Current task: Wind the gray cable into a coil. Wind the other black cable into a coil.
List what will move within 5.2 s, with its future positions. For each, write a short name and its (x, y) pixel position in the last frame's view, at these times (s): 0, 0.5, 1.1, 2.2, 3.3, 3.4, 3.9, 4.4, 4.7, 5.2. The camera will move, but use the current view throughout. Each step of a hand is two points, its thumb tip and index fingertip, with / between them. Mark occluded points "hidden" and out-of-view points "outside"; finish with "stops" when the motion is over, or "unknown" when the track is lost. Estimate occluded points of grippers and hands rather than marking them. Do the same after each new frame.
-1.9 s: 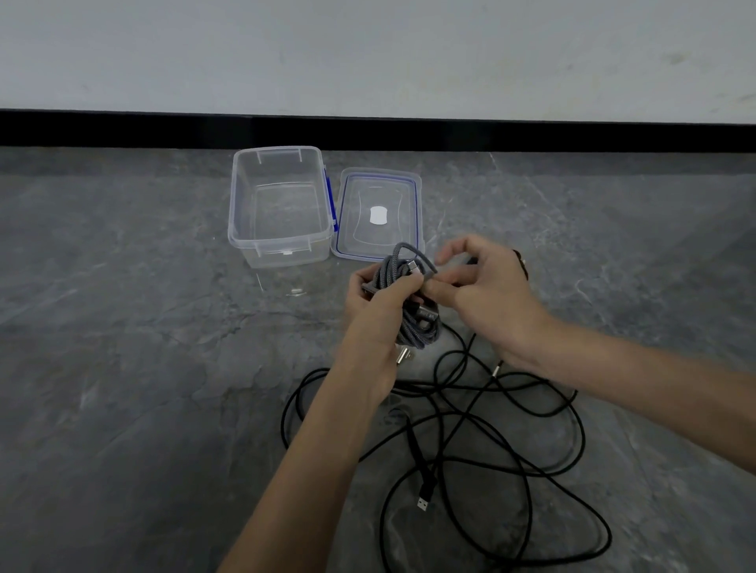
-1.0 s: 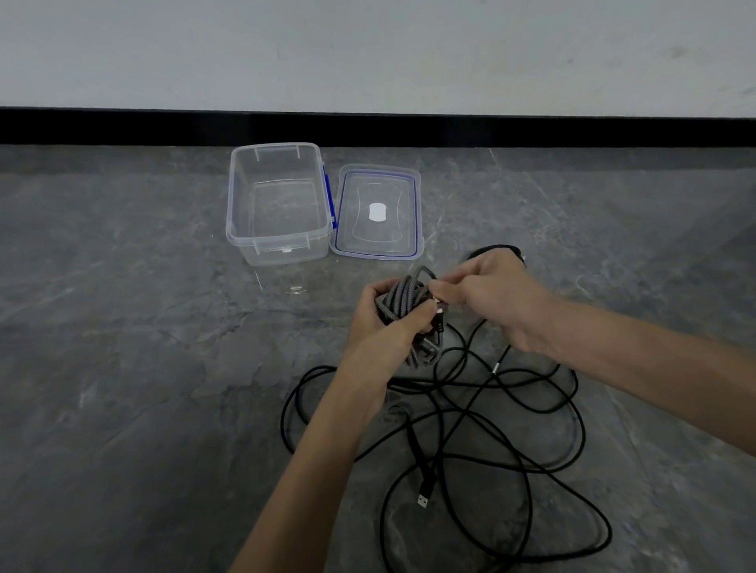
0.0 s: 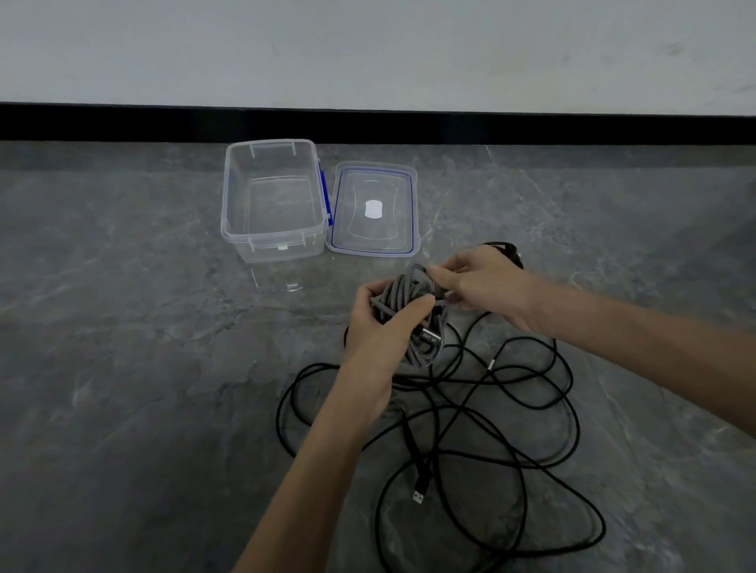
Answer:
gray braided cable: (411, 307) (411, 302) (451, 302) (586, 285) (556, 269) (570, 283) stops
black USB cable with strap: (455, 437) (455, 437) (455, 437) (455, 437) (455, 437) (455, 437) (441, 446) (442, 445) (444, 424) (437, 392)
left hand: (440, 294)/(409, 283) (454, 350)/(447, 275) (494, 373)/(504, 324) (614, 258)/(543, 251) (517, 276)/(519, 258) (498, 283)/(499, 269) (402, 374)/(397, 368) (404, 408)/(406, 401) (434, 360)/(443, 384) (412, 312)/(420, 319)
right hand: (424, 267)/(430, 289) (436, 289)/(425, 319) (465, 300)/(453, 316) (604, 254)/(573, 267) (546, 275)/(558, 248) (521, 284)/(522, 262) (436, 382)/(432, 378) (441, 408)/(427, 408) (441, 348)/(439, 349) (441, 270)/(432, 286)

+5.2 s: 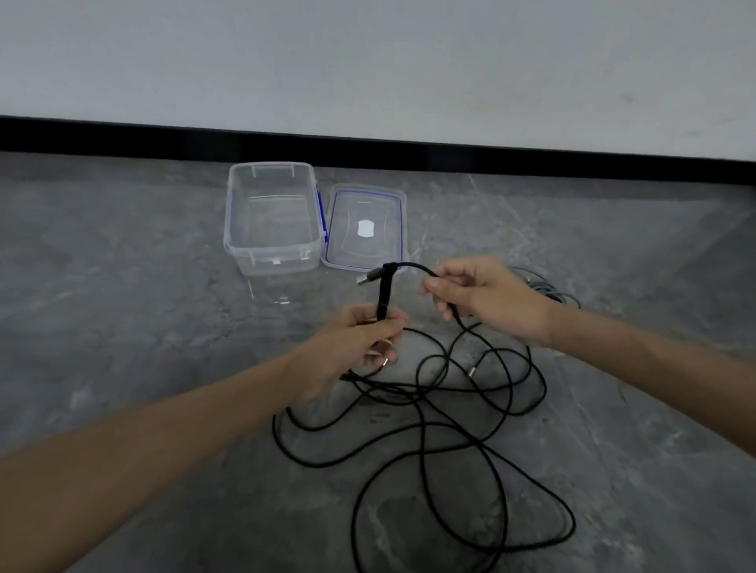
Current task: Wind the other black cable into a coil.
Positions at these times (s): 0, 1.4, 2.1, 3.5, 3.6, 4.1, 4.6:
black USB cable with strap: (423, 396) (423, 348) (383, 320) (392, 296) (396, 296) (416, 267) (383, 259)
left hand: (403, 320)/(409, 326) (431, 264)/(453, 295) (407, 275)/(418, 307) (414, 260)/(434, 295) (417, 256)/(440, 295) (447, 204)/(472, 223) (398, 214)/(430, 232)
right hand: (428, 283)/(421, 297) (413, 312)/(407, 330) (399, 299)/(413, 323) (410, 253)/(427, 278) (414, 243)/(427, 255) (393, 272)/(392, 282) (386, 313)/(377, 337)

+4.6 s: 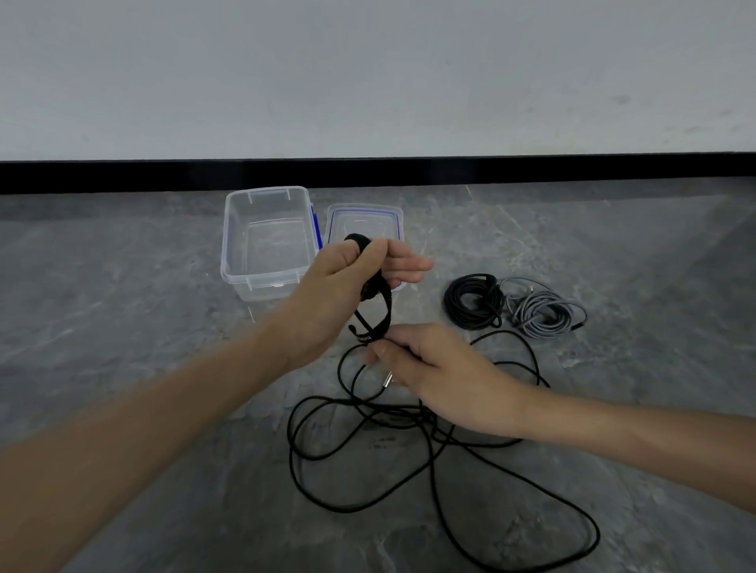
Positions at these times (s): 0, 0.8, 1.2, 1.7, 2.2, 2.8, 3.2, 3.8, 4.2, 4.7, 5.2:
black USB cable with strap: (372, 284) (365, 260) (367, 293) (391, 333) (422, 305) (388, 264) (370, 267) (387, 308) (395, 321) (399, 288) (407, 239)
left hand: (381, 239)/(415, 255) (360, 220)/(382, 220) (385, 263)/(410, 284) (425, 285)/(433, 326) (461, 244)/(467, 281) (395, 213)/(423, 228) (383, 223)/(415, 242) (413, 264)/(433, 315) (431, 278)/(442, 328) (429, 233)/(439, 270) (410, 166)/(430, 189)
right hand: (376, 340)/(369, 365) (341, 426)/(370, 459) (386, 361)/(423, 403) (423, 245)/(450, 269) (412, 287)/(411, 298) (353, 347)/(376, 380) (358, 388)/(359, 435) (423, 283)/(444, 319) (439, 264)/(453, 293) (435, 224)/(431, 269) (405, 281)/(393, 347)

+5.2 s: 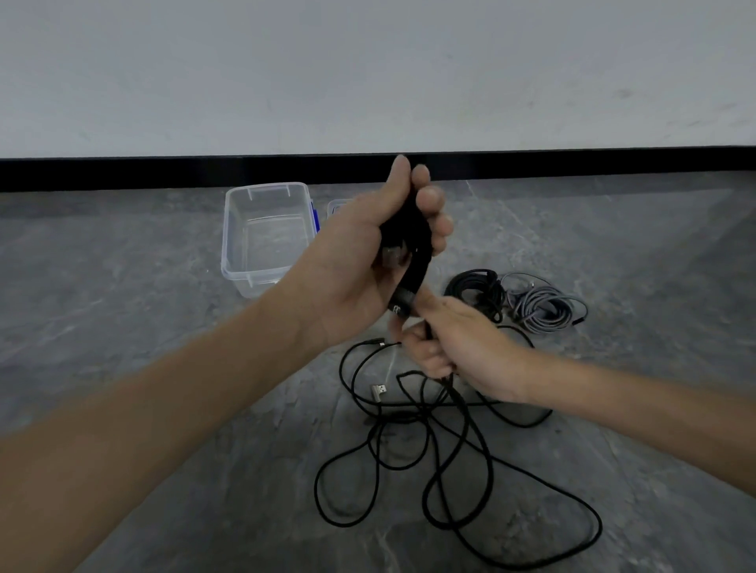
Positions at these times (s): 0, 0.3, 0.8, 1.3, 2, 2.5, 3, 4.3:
black USB cable with strap: (408, 233) (379, 218) (368, 237) (366, 275) (397, 334) (405, 332) (411, 281) (357, 256)
left hand: (410, 159)/(431, 182) (376, 156)/(408, 165) (354, 193)/(383, 195) (368, 238)/(398, 238) (431, 289)/(441, 332) (444, 297)/(453, 329) (423, 227)/(453, 235) (355, 211)/(376, 214)
right hand: (406, 276)/(394, 341) (378, 337)/(380, 392) (361, 388)/(387, 416) (371, 371)/(418, 409) (409, 278)/(444, 305) (419, 247)/(432, 272) (408, 288)/(407, 309) (378, 398)/(373, 409)

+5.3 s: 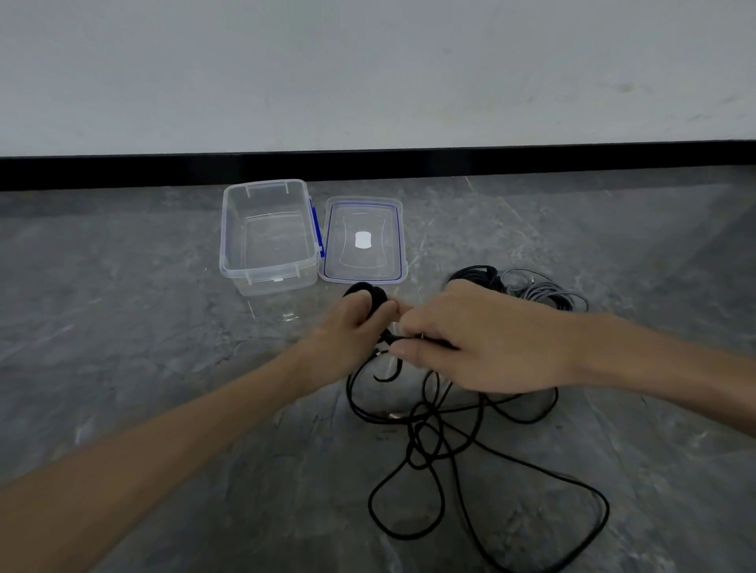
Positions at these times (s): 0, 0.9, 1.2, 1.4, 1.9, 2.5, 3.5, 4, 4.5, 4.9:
black USB cable with strap: (376, 310) (398, 328) (412, 316) (413, 322) (409, 312) (399, 303) (379, 288) (362, 270) (369, 267) (374, 288)
left hand: (392, 304)/(385, 335) (437, 289)/(453, 312) (438, 281)/(455, 280) (435, 312)/(454, 296) (422, 299)/(445, 261) (404, 295)/(430, 245) (398, 270)/(418, 238) (376, 249)/(376, 217) (373, 249)/(376, 210) (381, 274)/(384, 235)
right hand: (386, 338)/(437, 357) (411, 265)/(416, 313) (418, 301)/(394, 313) (405, 296)/(380, 277) (406, 293)/(380, 283) (407, 301)/(389, 299) (419, 273)/(395, 294) (412, 313)/(405, 331) (411, 330)/(419, 344) (409, 296)/(402, 302)

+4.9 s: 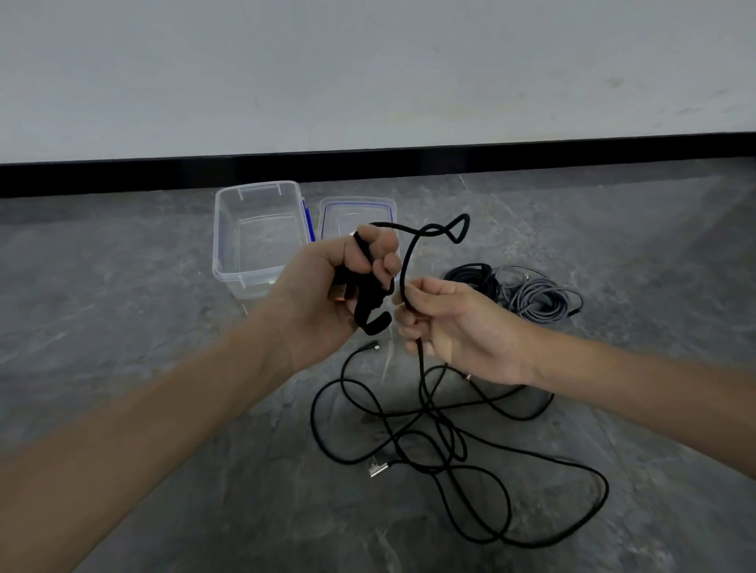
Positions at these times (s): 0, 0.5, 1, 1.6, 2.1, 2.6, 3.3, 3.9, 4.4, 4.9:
black USB cable with strap: (365, 289) (360, 294) (378, 317) (380, 320) (379, 312) (376, 319) (393, 308) (398, 322) (381, 315) (387, 310)
left hand: (371, 275)/(373, 236) (366, 283)/(365, 253) (389, 301)/(399, 284) (407, 265)/(406, 296) (405, 269)/(411, 308) (398, 253)/(402, 300) (436, 308)/(424, 329) (420, 303)/(432, 315) (419, 289)/(416, 321) (428, 324)/(407, 327)
right hand: (401, 297)/(394, 303) (385, 294)/(405, 340) (431, 242)/(403, 217) (412, 246)/(414, 252) (393, 259)/(386, 262) (394, 269)/(400, 246) (385, 289)/(384, 284) (392, 274)/(379, 286) (407, 274)/(395, 283) (384, 284)/(398, 298)

